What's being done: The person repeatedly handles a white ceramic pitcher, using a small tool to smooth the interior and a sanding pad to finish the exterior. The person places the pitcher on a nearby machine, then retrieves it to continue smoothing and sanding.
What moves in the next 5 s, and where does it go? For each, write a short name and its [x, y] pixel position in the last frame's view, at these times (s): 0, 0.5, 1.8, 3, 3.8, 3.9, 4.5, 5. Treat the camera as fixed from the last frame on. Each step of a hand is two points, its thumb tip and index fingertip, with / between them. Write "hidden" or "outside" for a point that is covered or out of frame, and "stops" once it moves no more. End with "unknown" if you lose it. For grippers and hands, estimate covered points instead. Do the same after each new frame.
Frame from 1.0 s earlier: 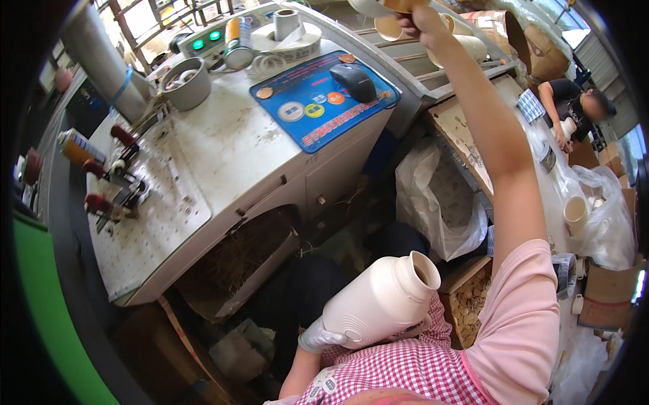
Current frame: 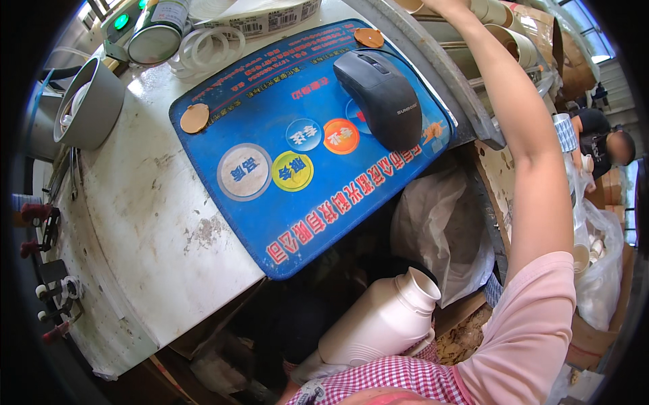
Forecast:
white pitcher with ring pattern: [379, 320] [376, 316] [347, 370] [351, 377] stops
cream-white pitcher: [408, 4] [436, 4] hidden hidden hidden hidden hidden hidden
small round tan disc: hidden hidden hidden [368, 392] [360, 386] [360, 388] [339, 389] [336, 390]
left hand: [347, 368]/[351, 340] [350, 365]/[353, 336] [323, 401]/[327, 380] [358, 400]/[350, 381] [354, 392]/[341, 377] [355, 394]/[341, 378] [345, 395]/[333, 380] [336, 399]/[330, 379]
right hand: outside outside [446, 301]/[449, 299] [376, 390]/[376, 387] [362, 384]/[385, 371] [364, 389]/[387, 372] [350, 393]/[376, 374] [533, 223]/[536, 218]

